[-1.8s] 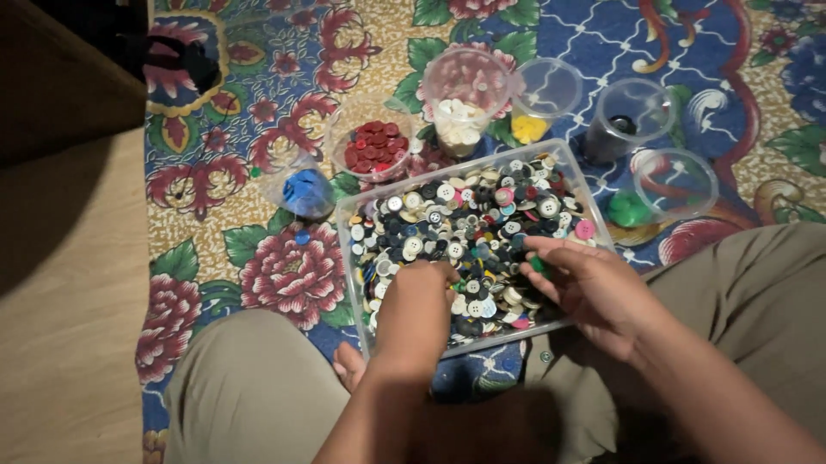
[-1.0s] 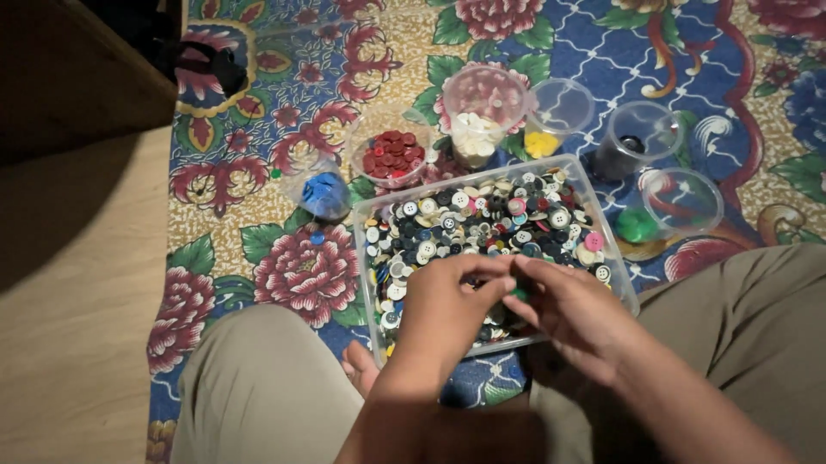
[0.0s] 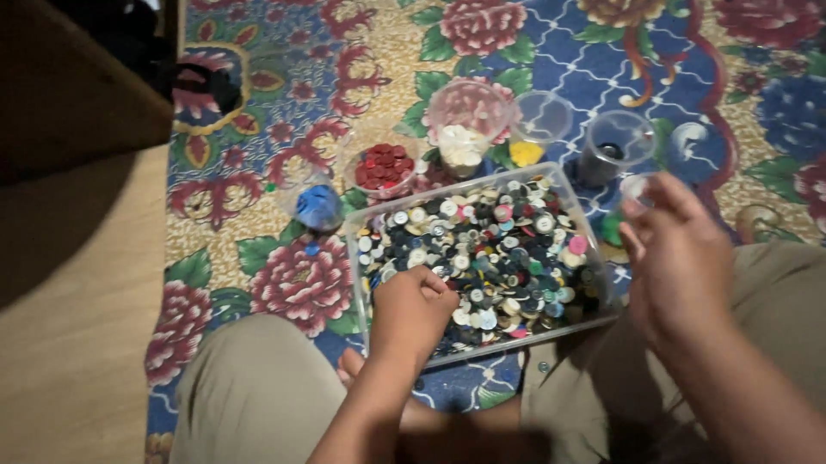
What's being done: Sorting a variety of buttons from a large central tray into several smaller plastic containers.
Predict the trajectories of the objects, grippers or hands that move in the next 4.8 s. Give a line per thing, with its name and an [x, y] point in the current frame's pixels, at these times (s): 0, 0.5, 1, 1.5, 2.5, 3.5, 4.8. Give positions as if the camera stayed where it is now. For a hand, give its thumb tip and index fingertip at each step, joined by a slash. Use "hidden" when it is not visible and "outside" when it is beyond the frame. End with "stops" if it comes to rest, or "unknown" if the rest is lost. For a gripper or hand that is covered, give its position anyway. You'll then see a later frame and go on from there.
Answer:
left hand: [446, 298]/[445, 302] [445, 320]/[455, 314] [443, 308]/[443, 317] [449, 325]/[453, 330] [451, 317]/[446, 320] [538, 105]/[537, 128] [462, 309]/[440, 294]
right hand: [641, 210]/[651, 176] [499, 308]/[480, 301] [525, 295]/[512, 282] [491, 328]/[479, 312] [579, 297]/[584, 283] [562, 280]/[550, 253] [529, 340]/[494, 337]

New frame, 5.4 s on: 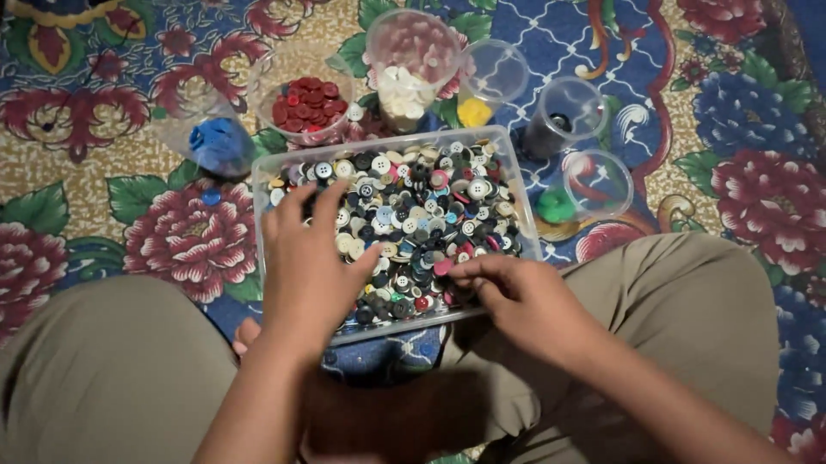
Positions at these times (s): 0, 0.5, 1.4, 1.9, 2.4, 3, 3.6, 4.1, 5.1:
black button: hidden hidden hidden hidden [498, 245] [488, 264] [486, 226] hidden hidden
left hand: [373, 246]/[340, 186] [340, 324]/[393, 276] [341, 230]/[340, 223] [332, 241]/[330, 224] [295, 223]/[305, 226] [327, 228]/[333, 225] [440, 226]/[430, 213] [438, 272]/[434, 254] [389, 336]/[420, 318]
right hand: [482, 289]/[452, 279] [491, 256]/[464, 242] [482, 271]/[455, 252] [502, 243]/[481, 225] [509, 252]/[502, 225] [498, 268]/[481, 238] [498, 210]/[476, 204] [610, 149]/[604, 122] [493, 295]/[472, 307]

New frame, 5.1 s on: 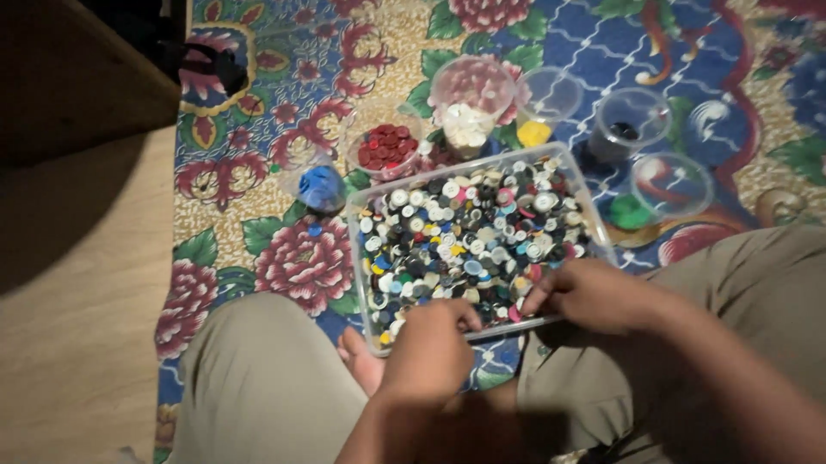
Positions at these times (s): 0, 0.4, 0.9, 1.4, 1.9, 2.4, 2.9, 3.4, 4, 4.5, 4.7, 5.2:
left hand: [450, 348]/[479, 332] [438, 315]/[466, 273] [436, 330]/[460, 337] [442, 335]/[466, 337] [448, 289]/[455, 282] [477, 207]/[491, 200] [502, 217]/[506, 208] [514, 223]/[505, 195] [478, 304]/[482, 278] [442, 280]/[443, 256] [456, 294]/[462, 268] [468, 296]/[453, 284]
right hand: [552, 309]/[533, 321] [542, 278]/[510, 274] [527, 279]/[508, 261] [493, 250]/[483, 197] [548, 214]/[540, 193] [554, 254]/[551, 229] [589, 227]/[570, 213] [577, 218]/[561, 208] [569, 187]/[560, 146] [490, 285]/[462, 275] [511, 193]/[506, 182] [523, 212]/[518, 202]

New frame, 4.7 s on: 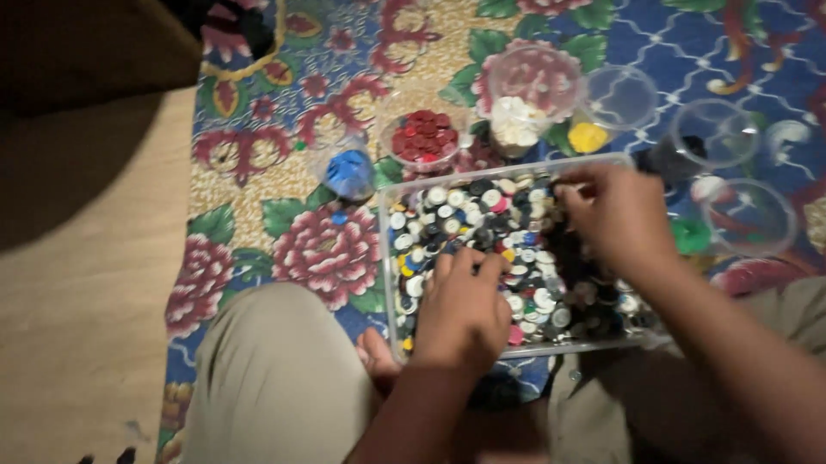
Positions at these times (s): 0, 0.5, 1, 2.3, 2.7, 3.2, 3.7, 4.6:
white button: hidden hidden hidden [576, 221] [561, 170] hidden hidden hidden
left hand: [499, 303]/[506, 275] [513, 307]/[498, 293] [534, 237]/[537, 237] [571, 225]/[570, 222] [557, 168]/[549, 172] [549, 92]/[541, 104] [535, 316]/[523, 324] [526, 312]/[537, 296]
right hand: [567, 199]/[561, 185] [582, 222]/[576, 210] [758, 164]/[741, 158] [623, 255]/[607, 233] [611, 261]/[600, 236] [601, 270]/[580, 253] [589, 326]/[553, 314] [574, 316]/[570, 309]

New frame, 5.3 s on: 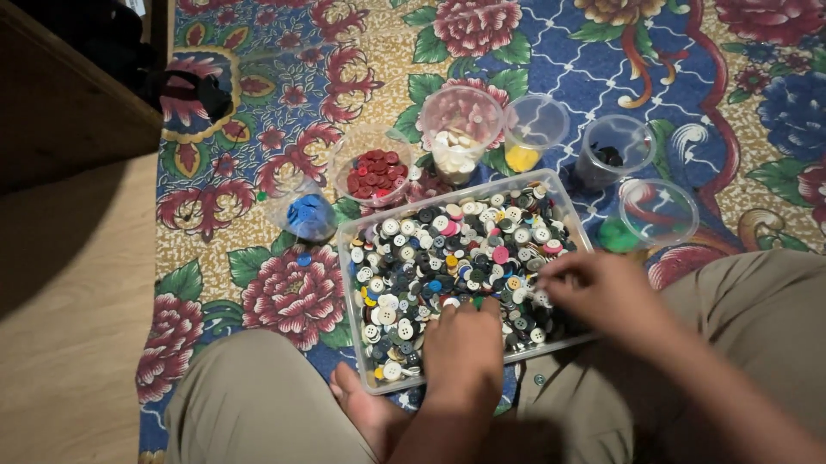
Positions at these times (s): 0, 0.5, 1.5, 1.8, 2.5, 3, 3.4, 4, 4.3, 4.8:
left hand: [483, 333]/[485, 314] [488, 327]/[493, 320] [480, 224]/[481, 231] [479, 312]/[497, 336] [437, 318]/[421, 287] [421, 305]/[419, 280] [426, 330]/[414, 301] [433, 274]/[397, 238] [439, 306]/[421, 275] [397, 257]/[400, 249]
right hand: [549, 290]/[547, 284] [539, 280]/[531, 289] [554, 168]/[527, 157] [527, 318]/[518, 322] [536, 333]/[506, 327] [496, 326]/[484, 312] [519, 297]/[504, 282] [537, 303]/[517, 293] [534, 310]/[510, 300] [448, 256]/[437, 241]

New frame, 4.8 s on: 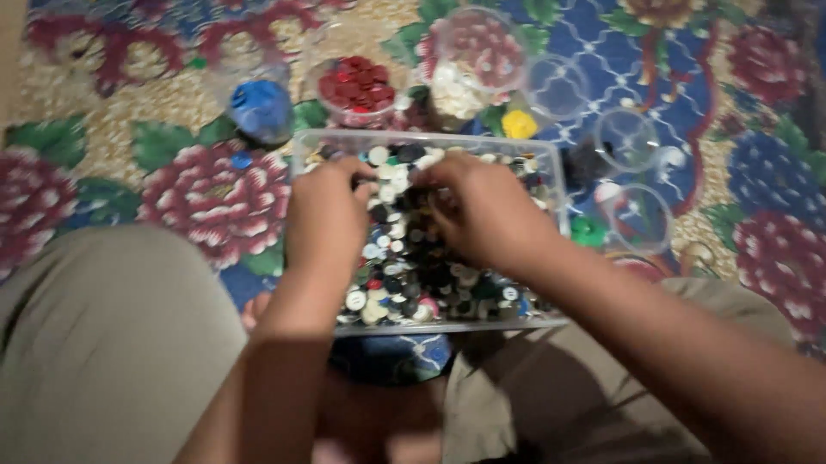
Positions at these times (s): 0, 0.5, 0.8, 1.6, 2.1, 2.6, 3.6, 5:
white button: hidden hidden [340, 221] [392, 230] [421, 236] [434, 249] [473, 200] [462, 173]
left hand: [367, 197]/[372, 189] [365, 232]/[357, 227] [354, 225]/[334, 217] [403, 233]/[410, 230] [419, 241]/[419, 240] [429, 258]/[428, 256] [468, 208]/[469, 209] [460, 179]/[452, 182]
right hand: [436, 210]/[425, 190] [424, 250]/[416, 240] [459, 235]/[443, 221] [463, 201]/[455, 176] [457, 218]/[454, 208] [512, 171]/[511, 160] [511, 193]/[510, 187] [592, 62]/[538, 67]

